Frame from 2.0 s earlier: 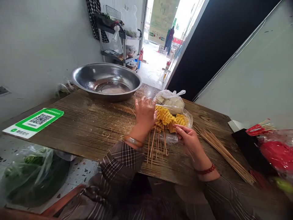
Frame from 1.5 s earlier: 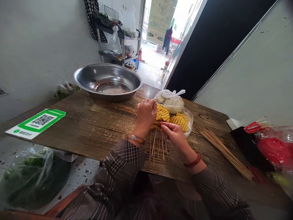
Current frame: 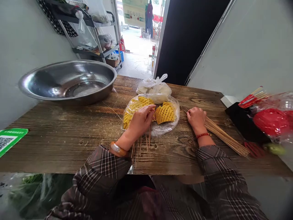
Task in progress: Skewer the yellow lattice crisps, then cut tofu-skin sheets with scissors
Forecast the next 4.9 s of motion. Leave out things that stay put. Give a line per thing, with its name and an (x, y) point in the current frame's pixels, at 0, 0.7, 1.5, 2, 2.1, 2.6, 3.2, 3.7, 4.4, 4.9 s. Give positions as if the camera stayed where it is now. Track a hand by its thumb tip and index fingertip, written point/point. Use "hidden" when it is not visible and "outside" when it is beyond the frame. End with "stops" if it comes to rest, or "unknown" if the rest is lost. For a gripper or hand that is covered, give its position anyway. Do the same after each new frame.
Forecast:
yellow lattice crisp: (165, 113) (165, 113) (166, 114) (170, 113) (171, 112) (176, 113) (171, 111) (166, 109) (159, 107) (158, 107)
bamboo skewer: hidden (189, 109) (181, 108) (179, 111) (181, 113) (187, 113) (185, 113) (176, 112) (169, 118) (169, 118)
left hand: (153, 112)/(156, 107) (161, 115)/(163, 111) (162, 116)/(161, 109) (169, 113)/(174, 106) (170, 113)/(175, 103) (181, 124)/(178, 115) (172, 110)/(173, 106) (161, 104)/(161, 99) (160, 109)/(157, 99) (161, 110)/(158, 103)
right hand: (188, 112)/(187, 114) (189, 107)/(186, 105) (183, 111)/(179, 109) (178, 114)/(175, 110) (175, 116)/(175, 113) (181, 113)/(182, 114) (178, 116)/(182, 109) (182, 117)/(176, 110) (171, 124)/(165, 117) (171, 124)/(165, 117)

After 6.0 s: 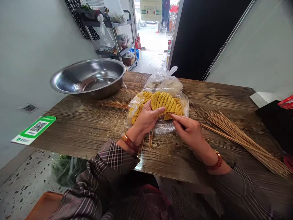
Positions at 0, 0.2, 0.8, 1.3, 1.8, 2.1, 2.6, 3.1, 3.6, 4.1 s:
bamboo skewer: (174, 118) (174, 118) (178, 126) (178, 128) (176, 130) (177, 131) stops
right hand: (175, 122)/(167, 115) (174, 122)/(168, 116) (173, 121)/(171, 122) (172, 120)/(170, 121) (171, 123)/(168, 122) (171, 122)/(168, 122) (172, 121)/(169, 123) (173, 121)/(171, 123) (171, 122)/(168, 123) (171, 121)/(170, 124)

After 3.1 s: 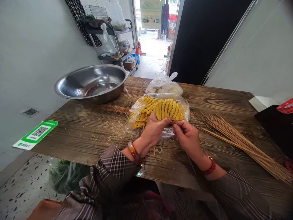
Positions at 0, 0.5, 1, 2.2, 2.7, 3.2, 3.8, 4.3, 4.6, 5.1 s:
yellow lattice crisp: (167, 110) (165, 112) (167, 113) (166, 111) (167, 112) (171, 113) (166, 111) (165, 109) (166, 110) (175, 108)
bamboo skewer: (180, 136) (178, 136) (179, 137) (177, 132) (177, 132) (179, 133) (177, 132) (177, 130) (178, 129) (187, 122)
left hand: (174, 117)/(169, 106) (168, 112)/(166, 107) (172, 115)/(170, 108) (166, 110)/(164, 105) (167, 110)/(166, 106) (168, 112)/(168, 107) (160, 106)/(162, 104) (161, 107)/(161, 102) (163, 108)/(163, 103) (160, 106)/(160, 99)
right hand: (174, 125)/(172, 127) (173, 127)/(170, 127) (173, 125)/(172, 129) (171, 128)/(168, 127) (172, 127)/(170, 128) (173, 127)/(172, 131) (171, 128)/(168, 125) (171, 128)/(168, 125) (172, 127)/(168, 122) (181, 122)/(179, 116)

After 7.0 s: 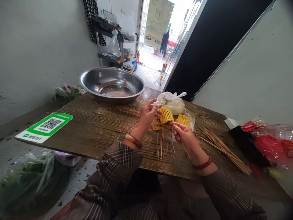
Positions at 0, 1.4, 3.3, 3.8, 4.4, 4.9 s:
yellow lattice crisp: (166, 116) (162, 111) stops
bamboo skewer: (180, 140) (147, 135) hidden hidden hidden hidden
yellow lattice crisp: (183, 120) (183, 120) (183, 120) (182, 121) (191, 122) (188, 115)
bamboo skewer: hidden hidden (211, 122) (216, 119) (215, 123) (208, 125)
right hand: (172, 124)/(170, 124) (206, 132)/(203, 131) (212, 120)/(207, 118) (216, 119)/(212, 118) (217, 120)/(212, 119) (210, 124)/(205, 123)

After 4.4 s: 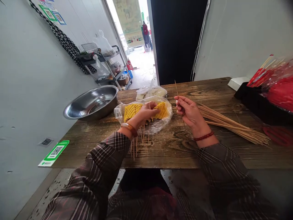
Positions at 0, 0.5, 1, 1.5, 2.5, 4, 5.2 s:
yellow lattice crisp: (160, 111) (148, 106) (144, 106) (142, 109) (141, 107) (145, 107) (145, 110)
bamboo skewer: (179, 103) (166, 109) (163, 110) (160, 126) (166, 131) (166, 131) (164, 128)
left hand: (160, 111)/(157, 109) (148, 103)/(148, 100) (145, 106)/(146, 103) (142, 106)/(145, 104) (146, 111)/(144, 103) (151, 113)/(147, 105) (148, 111)/(147, 107)
right hand: (177, 99)/(176, 99) (166, 108)/(165, 108) (163, 114)/(160, 110) (158, 124)/(151, 119) (159, 123)/(152, 118) (158, 122)/(152, 117) (157, 121)/(152, 118)

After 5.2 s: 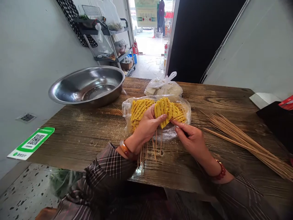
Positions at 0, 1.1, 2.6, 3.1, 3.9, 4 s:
bamboo skewer: (185, 141) (179, 135) (178, 134) (178, 132) stops
left hand: (170, 115)/(166, 108) (168, 112)/(167, 108) (167, 112)/(167, 107) (168, 114)/(172, 110) (163, 107)/(165, 108) (163, 107)/(165, 107)
right hand: (176, 129)/(170, 123) (174, 131)/(171, 128) (173, 131)/(170, 129) (175, 130)/(170, 128) (176, 130)/(170, 125) (176, 130)/(170, 124)

